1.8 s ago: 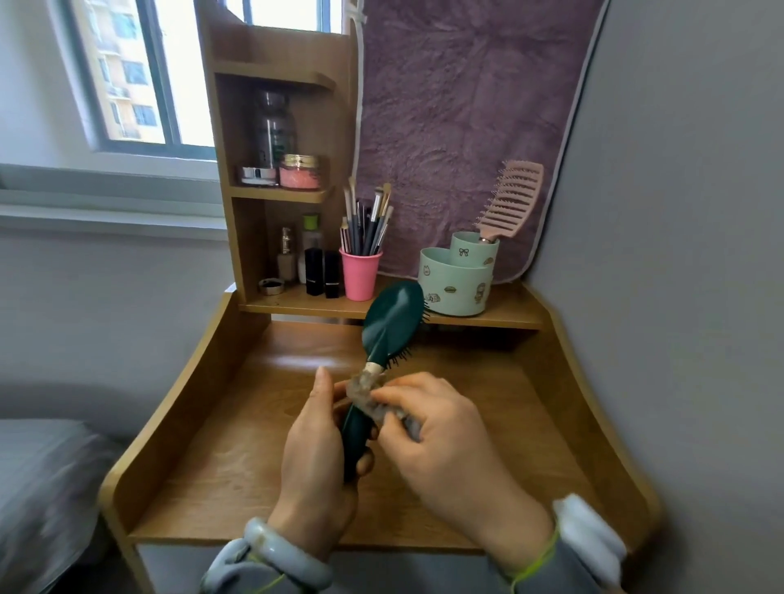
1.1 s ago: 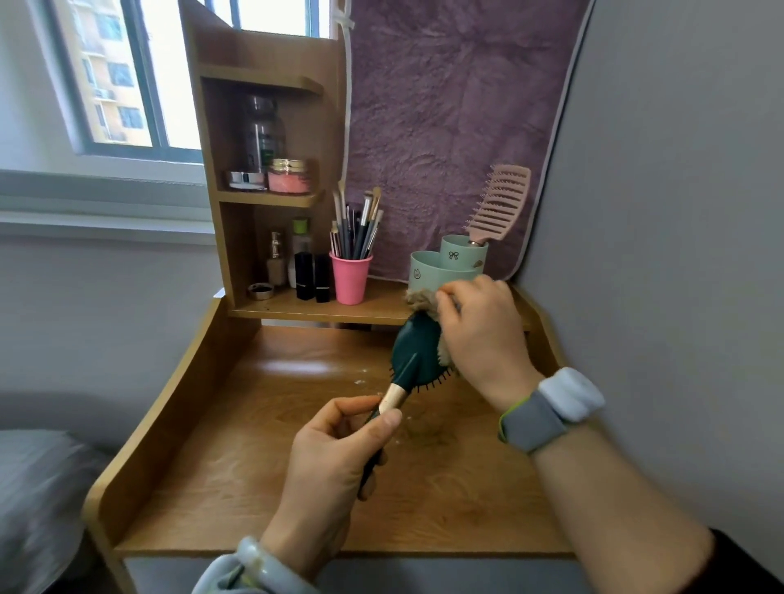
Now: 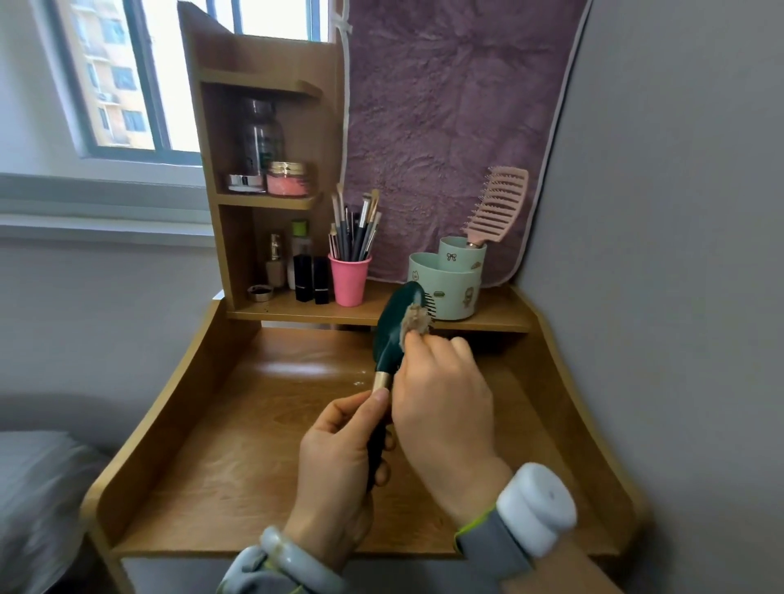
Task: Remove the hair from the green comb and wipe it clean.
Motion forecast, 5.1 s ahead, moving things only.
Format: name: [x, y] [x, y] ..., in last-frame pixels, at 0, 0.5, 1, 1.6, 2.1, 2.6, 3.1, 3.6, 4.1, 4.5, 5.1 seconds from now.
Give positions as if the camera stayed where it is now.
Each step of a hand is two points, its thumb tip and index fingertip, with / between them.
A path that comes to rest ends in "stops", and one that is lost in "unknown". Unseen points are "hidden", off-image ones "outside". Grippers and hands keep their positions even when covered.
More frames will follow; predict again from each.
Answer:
dark green hairbrush: [386, 371] [365, 376] [377, 390] [405, 391] [370, 359] [365, 341] [366, 349] [356, 329] [359, 347] [386, 326] [426, 380]
grey cleaning cloth: [415, 322] [459, 351] [472, 352] [448, 384] [388, 358] [348, 360] [353, 371] [364, 353] [398, 431] [416, 394] [438, 349]
left hand: [389, 398]/[388, 401] [352, 404]/[369, 407] [354, 404]/[377, 425] [391, 403]/[420, 417] [362, 369]/[399, 383] [316, 356]/[369, 365] [289, 353]/[384, 378] [357, 354]/[396, 352] [343, 341]/[387, 343] [323, 333]/[405, 351] [439, 427]/[450, 396]
right hand: [403, 352]/[403, 334] [458, 322]/[438, 301] [452, 293]/[424, 281] [464, 313]/[450, 287] [395, 368]/[371, 348] [360, 397]/[340, 375] [355, 413]/[332, 394] [371, 362]/[345, 344] [381, 400]/[349, 387] [359, 369]/[346, 357] [439, 272]/[436, 272]

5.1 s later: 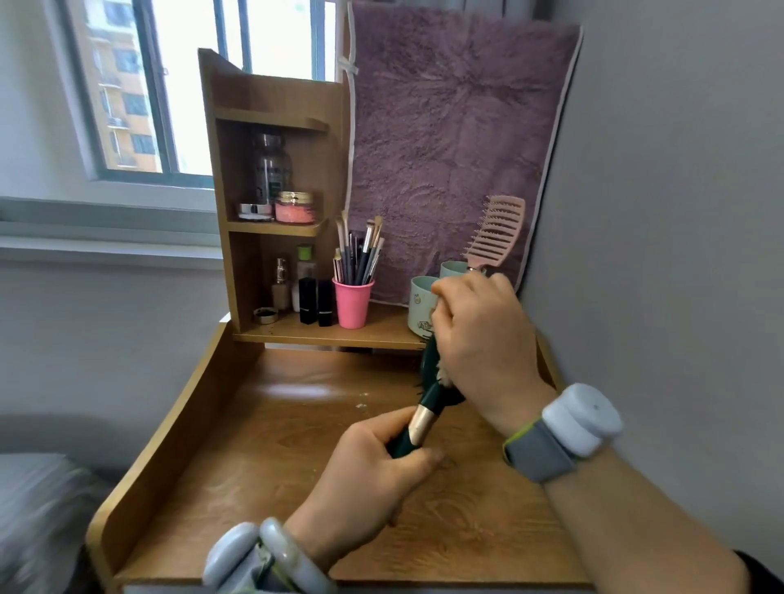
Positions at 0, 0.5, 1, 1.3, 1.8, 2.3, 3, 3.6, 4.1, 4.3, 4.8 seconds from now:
dark green hairbrush: [430, 404] [420, 417] [412, 357] [410, 414] [404, 408] [380, 389] [398, 405] [375, 381] [392, 353] [375, 364] [346, 360]
grey cleaning cloth: [441, 374] [489, 336] [379, 388] [452, 368] [464, 340] [403, 359] [487, 365] [388, 443] [365, 371] [351, 389] [368, 432]
left hand: [443, 451]/[453, 420] [431, 459]/[433, 446] [407, 448]/[414, 456] [418, 456]/[426, 440] [405, 434]/[424, 419] [383, 401]/[404, 412] [385, 416]/[415, 431] [368, 375]/[419, 391] [337, 356]/[411, 370] [319, 345]/[400, 381] [341, 358]/[373, 361]
right hand: [441, 298]/[438, 299] [503, 283]/[489, 274] [381, 403]/[369, 392] [453, 329]/[444, 324] [464, 290]/[454, 273] [397, 397]/[389, 378] [469, 308]/[441, 289] [392, 396]/[379, 366] [373, 412]/[354, 378] [361, 432]/[335, 410] [381, 469]/[347, 462]

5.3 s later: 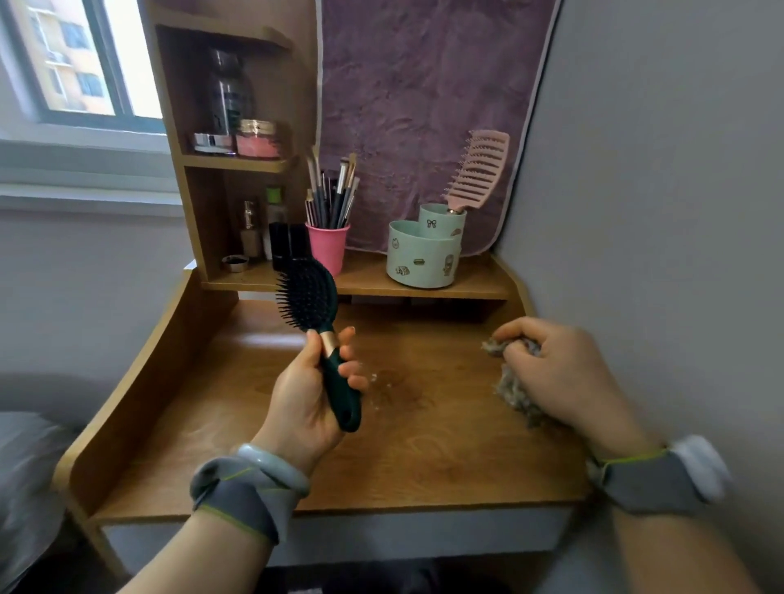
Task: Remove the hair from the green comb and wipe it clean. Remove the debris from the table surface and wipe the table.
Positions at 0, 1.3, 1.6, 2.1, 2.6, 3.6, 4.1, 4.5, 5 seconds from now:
dark green hairbrush: [326, 333] [490, 265] [464, 267] [430, 275] [436, 278] [508, 122] [458, 168] [437, 174] [437, 176]
grey cleaning cloth: [514, 380] [512, 419] stops
left hand: [316, 326]/[356, 327] [370, 375]/[385, 390] [392, 401]/[380, 331] [397, 353]/[423, 367] [367, 331]/[400, 354] [346, 334]/[349, 315] [342, 346]/[347, 337] [342, 350]/[346, 342] [338, 348]/[341, 338]
right hand: [505, 340]/[487, 342] [471, 266]/[457, 267] [442, 277]/[441, 274] [414, 294]/[419, 293] [419, 293]/[425, 289] [474, 158]/[476, 147] [433, 195]/[441, 202] [428, 204]/[434, 208] [447, 215]/[444, 201]

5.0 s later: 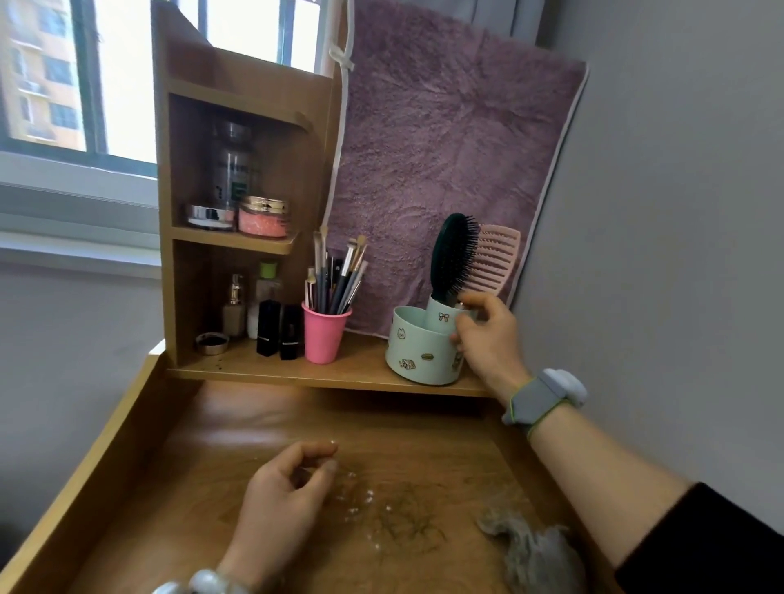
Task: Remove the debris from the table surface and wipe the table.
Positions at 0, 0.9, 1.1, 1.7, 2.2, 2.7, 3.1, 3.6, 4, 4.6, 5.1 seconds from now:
clump of loose hair: [407, 524] [397, 520] [367, 541] hidden hidden hidden hidden hidden hidden outside outside
left hand: [333, 466]/[339, 454] [295, 444]/[302, 432] [290, 448]/[297, 436] [213, 584]/[239, 531] [158, 586]/[183, 521] [151, 575]/[170, 536] [192, 583]/[208, 544] outside/[316, 546] outside/[303, 556] outside outside
right hand: [461, 310]/[458, 295] [387, 514]/[415, 482] [350, 536]/[371, 495] outside/[273, 562] [259, 565]/[283, 516] outside outside/[389, 579] outside outside outside outside

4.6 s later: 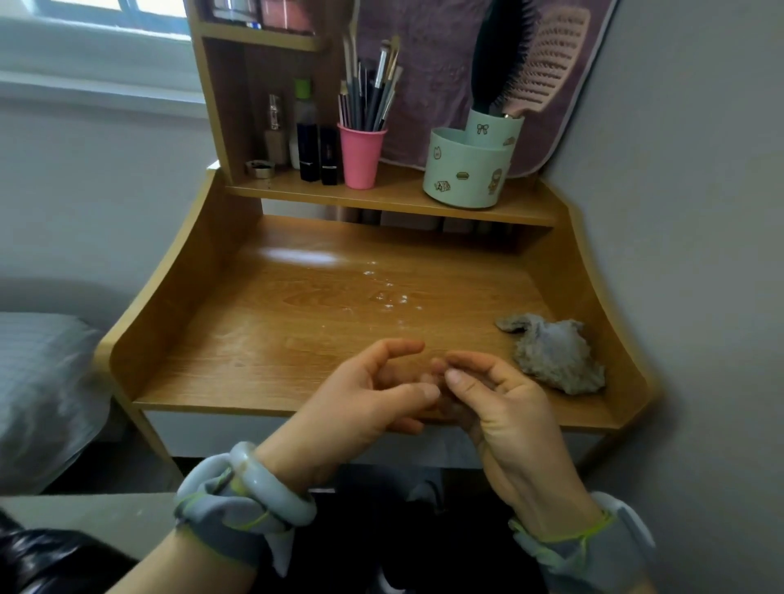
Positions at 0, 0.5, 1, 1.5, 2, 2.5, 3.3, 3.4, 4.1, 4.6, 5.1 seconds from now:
grey cleaning cloth: [555, 353] [555, 353] [555, 353] [555, 353] [555, 353] [555, 353] [555, 353] [555, 353] [534, 337] [482, 309] [313, 305]
clump of loose hair: [436, 375] [390, 384] [296, 396] hidden hidden hidden hidden hidden hidden hidden hidden
left hand: [433, 390]/[427, 345] [404, 407]/[388, 347] [298, 396]/[306, 375] outside outside outside [178, 423]/[189, 415] [254, 373]/[264, 371] [349, 320]/[362, 293] [293, 311]/[302, 296] [280, 314]/[295, 290]
right hand: [445, 374]/[443, 356] [395, 377]/[382, 367] [327, 374]/[294, 378] outside outside outside [223, 378]/[182, 397] [304, 343]/[270, 354] [523, 338]/[537, 313] [477, 315]/[474, 297] [326, 315]/[305, 307]

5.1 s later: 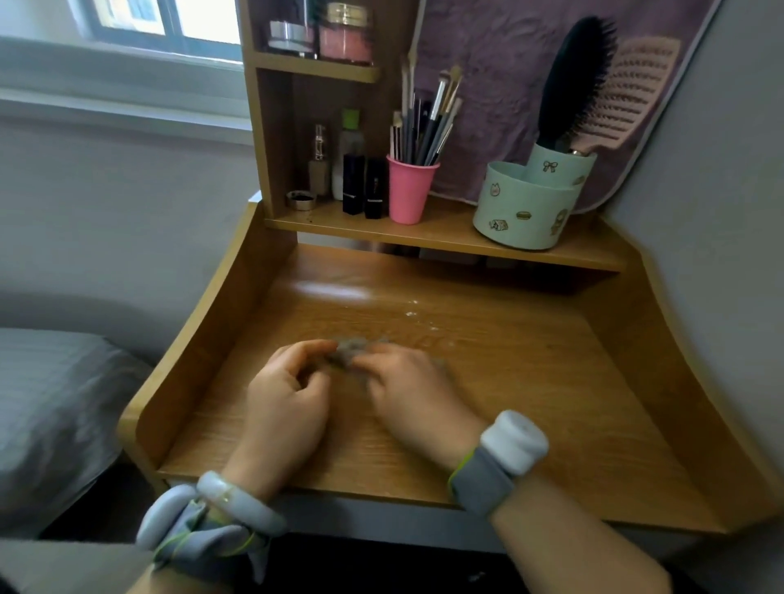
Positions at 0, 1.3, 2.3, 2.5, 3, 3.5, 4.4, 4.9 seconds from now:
grey cleaning cloth: [354, 354] [371, 302] [261, 319] [260, 374] [395, 495] [579, 432] [499, 378] [239, 391]
left hand: [321, 367]/[338, 341] [311, 348]/[319, 330] [229, 337]/[223, 315] [219, 348]/[216, 324] [258, 335]/[283, 333] [301, 341]/[314, 352] [254, 324]/[295, 338] [141, 306]/[238, 319]
right hand: [370, 367]/[345, 356] [380, 313]/[365, 306] [278, 332]/[253, 328] [279, 386]/[244, 392] [431, 468]/[415, 490] [586, 408]/[569, 410] [508, 389]/[493, 360] [269, 405]/[250, 383]

